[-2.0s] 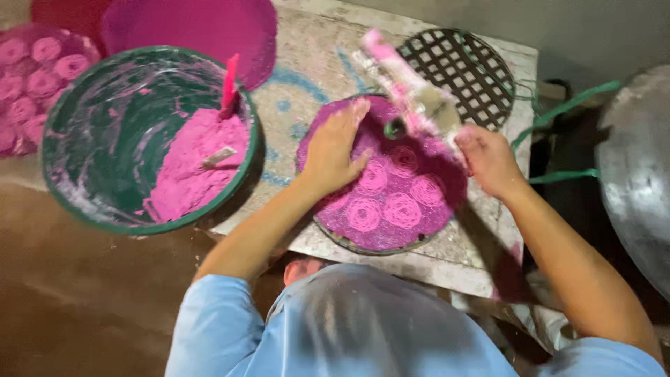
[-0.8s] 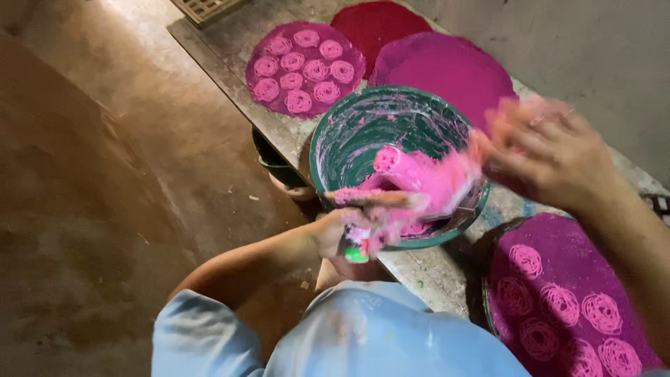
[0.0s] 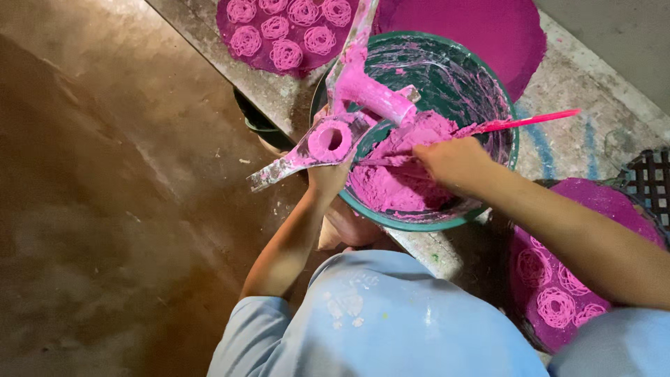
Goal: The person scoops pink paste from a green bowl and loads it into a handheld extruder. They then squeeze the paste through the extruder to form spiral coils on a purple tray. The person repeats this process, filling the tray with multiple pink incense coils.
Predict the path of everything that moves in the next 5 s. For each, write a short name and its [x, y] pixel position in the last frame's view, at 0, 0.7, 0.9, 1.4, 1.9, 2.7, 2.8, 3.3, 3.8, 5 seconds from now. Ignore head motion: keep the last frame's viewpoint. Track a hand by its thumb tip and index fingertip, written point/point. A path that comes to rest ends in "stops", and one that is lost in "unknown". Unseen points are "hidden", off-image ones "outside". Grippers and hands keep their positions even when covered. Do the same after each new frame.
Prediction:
wooden extruder barrel with green nozzle: [328, 141] [335, 134] [335, 131] [364, 154] [348, 139] [353, 128] [365, 141] [351, 152] [335, 139] [335, 107]
wooden extruder plunger: [354, 82] [362, 77] [361, 72] [426, 102] [404, 97] [391, 55] [408, 71] [416, 113] [379, 82] [347, 34]
flat wooden spatula: [389, 160] [408, 172] [420, 184] [453, 165] [426, 160] [412, 149] [442, 151] [422, 170] [414, 151] [410, 116]
left hand: [354, 146]/[346, 132] [361, 136]/[351, 120] [362, 134]/[350, 115] [394, 155]/[400, 115] [379, 149]/[377, 129] [379, 116]/[346, 64] [392, 131]/[361, 75] [379, 169]/[377, 117] [361, 141]/[362, 99] [361, 118]/[343, 87]
right hand: [423, 163]/[418, 154] [435, 183]/[418, 172] [439, 196]/[433, 189] [501, 179]/[486, 177] [483, 195]/[474, 173] [447, 183]/[440, 166] [463, 167]/[464, 167] [500, 202]/[476, 179] [478, 186]/[474, 164] [430, 164]/[426, 147]

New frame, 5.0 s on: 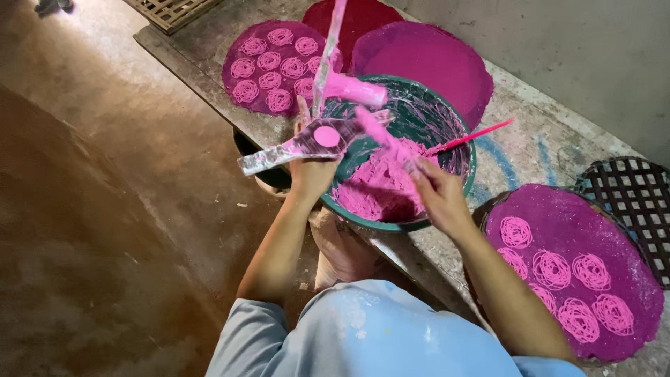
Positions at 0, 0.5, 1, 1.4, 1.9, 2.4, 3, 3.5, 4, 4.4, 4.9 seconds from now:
wooden extruder barrel with green nozzle: [322, 139] [354, 158] [458, 257] [518, 277] [636, 350] [562, 282] [522, 303] [529, 279] [534, 265] [510, 263] [515, 265]
wooden extruder plunger: [330, 80] [389, 83] [554, 309] [569, 298] outside [623, 324] [583, 309] [573, 277] [575, 258] [549, 262] [566, 265]
flat wooden spatula: [387, 141] [409, 184] stops
round tray with purple mesh and coils: [571, 272] [571, 272] [571, 272] [571, 272] [502, 263] [522, 270] [584, 268] stops
left hand: [346, 148]/[329, 123] [360, 180]/[368, 182] [472, 295]/[496, 272] [551, 320]/[575, 297] [505, 193]/[502, 188] [456, 242]/[452, 224] [539, 212]/[563, 207] [508, 184]/[518, 185] [516, 171]/[532, 175] [484, 218]/[483, 225] [483, 179]/[521, 182]
right hand: [409, 182]/[405, 168] [424, 178]/[447, 129] [551, 324]/[571, 279] outside/[585, 310] outside outside/[571, 352] [601, 371]/outside [599, 317]/[561, 343] [603, 307]/[572, 332] [605, 306]/[557, 309] [601, 321]/[552, 332]

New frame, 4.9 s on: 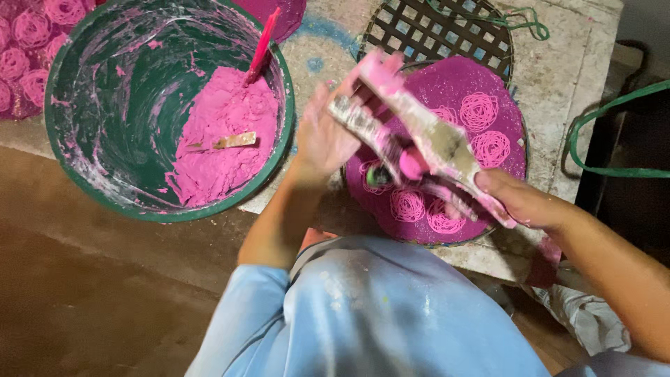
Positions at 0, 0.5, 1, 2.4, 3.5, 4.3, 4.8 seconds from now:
wooden extruder barrel with green nozzle: [396, 162] [418, 143] [431, 139] [420, 96] [427, 77] [459, 77] [458, 67]
wooden extruder plunger: [440, 141] [450, 121] [463, 116] [447, 73] [451, 60] [487, 62] [483, 49]
left hand: [318, 90]/[370, 67] [369, 46]/[379, 54] [377, 39]/[386, 48] outside/[373, 11] [392, 30]/[420, 52] outside/[430, 3] outside
right hand: [485, 179]/[455, 200] [483, 150]/[468, 185] [493, 146]/[484, 184] [476, 104]/[469, 124] [489, 82]/[473, 90] [510, 90]/[503, 119] [507, 76]/[504, 96]

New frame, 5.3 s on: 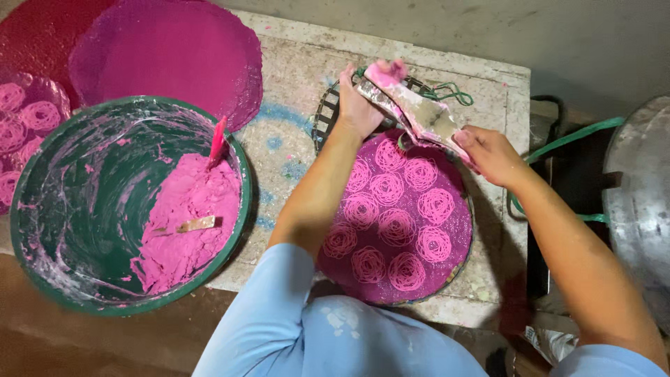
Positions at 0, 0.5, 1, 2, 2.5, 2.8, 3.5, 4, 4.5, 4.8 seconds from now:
wooden extruder barrel with green nozzle: [408, 128] [432, 98] [465, 139] [487, 318] [510, 285] [507, 240] [427, 251] [278, 341] [114, 282] [154, 225]
wooden extruder plunger: [429, 116] [451, 97] [474, 136] [496, 346] [526, 310] [528, 252] [451, 242] outside [227, 230] [166, 132]
round tray with purple mesh and coils: [392, 218] [392, 217] [392, 232] [392, 232] [392, 232] [392, 232] hidden hidden hidden hidden
plain pink mesh sheet: [171, 61] [171, 61] [171, 61] [172, 55] [315, 90] [364, 169] [388, 213] [397, 203] stops
left hand: [350, 64]/[376, 71] [390, 108]/[383, 87] [295, 202]/[292, 187] [226, 102]/[216, 102] [328, 124]/[329, 116] [375, 215]/[386, 206] [401, 283]/[412, 236] [301, 335]/[321, 305] [118, 308]/[158, 277] [174, 236]/[185, 224]
right hand: [459, 135]/[460, 151] [468, 129]/[469, 138] [485, 160]/[494, 165] outside/[474, 364] [517, 346]/[501, 337] [524, 297]/[506, 284] [455, 297]/[464, 273] [332, 361]/[340, 320] [261, 199]/[253, 184] [179, 160]/[142, 129]

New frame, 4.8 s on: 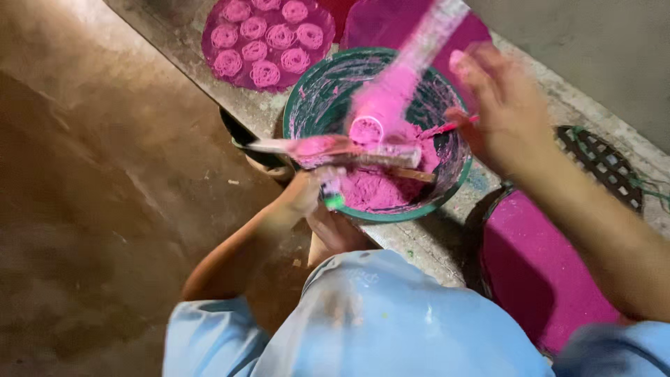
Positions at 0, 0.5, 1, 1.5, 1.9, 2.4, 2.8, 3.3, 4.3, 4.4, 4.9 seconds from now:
wooden extruder barrel with green nozzle: [330, 153] [304, 158] [309, 159] [285, 128] [346, 148] [337, 136] [349, 125] [356, 153] [307, 135] [321, 133] [329, 113]
wooden extruder plunger: [393, 89] [325, 91] [333, 97] [298, 66] [393, 98] [363, 58] [351, 41] [402, 91] [343, 69] [349, 55] [339, 30]
flat wooden spatula: [406, 173] [386, 146] [380, 180] [379, 163] [397, 136] [375, 108] [388, 114] [407, 144] [378, 117] [364, 109] [368, 138]
left hand: [339, 171]/[349, 166] [328, 155]/[319, 140] [333, 159]/[320, 141] [310, 125]/[295, 105] [366, 147]/[364, 115] [351, 126]/[342, 109] [358, 113]/[348, 82] [364, 123]/[351, 87] [343, 143]/[333, 127] [346, 128]/[327, 99] [341, 106]/[323, 68]
right hand: [450, 115]/[455, 78] [414, 151]/[406, 144] [397, 188]/[392, 178] [425, 168]/[414, 167] [432, 144]/[424, 129] [410, 149]/[405, 127] [422, 152]/[415, 132] [427, 148]/[417, 148] [438, 144]/[427, 124] [408, 146]/[404, 121] [406, 171]/[397, 152]

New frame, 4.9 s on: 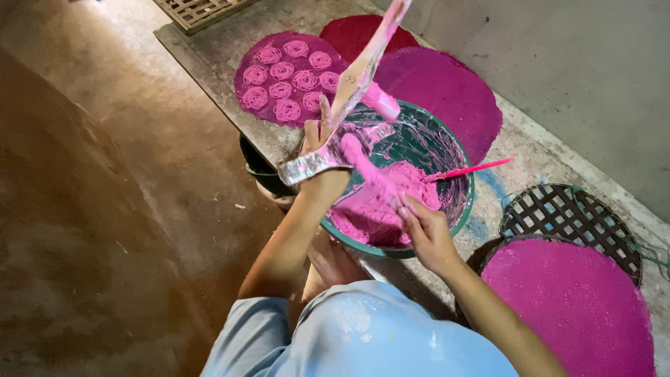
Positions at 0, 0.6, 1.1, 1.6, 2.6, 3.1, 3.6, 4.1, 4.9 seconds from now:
wooden extruder barrel with green nozzle: [341, 150] [346, 161] [320, 140] [475, 306] [501, 361] [508, 329] [517, 321] [524, 319] [514, 309]
wooden extruder plunger: [358, 80] [365, 79] [350, 81] [649, 363] [571, 375] [571, 342] [565, 329] [576, 325] [572, 325]
flat wooden spatula: [375, 176] [403, 157] [398, 223] stops
left hand: [352, 145]/[340, 110] [354, 155]/[326, 100] [337, 160]/[342, 153] [483, 337]/[514, 308] [516, 282]/[574, 267] [506, 252]/[527, 234] [495, 225]/[518, 231] [498, 215]/[541, 226] [498, 252]/[508, 234]
right hand: [408, 211]/[401, 192] [440, 182]/[425, 175] [430, 203]/[446, 167] outside outside outside outside outside outside

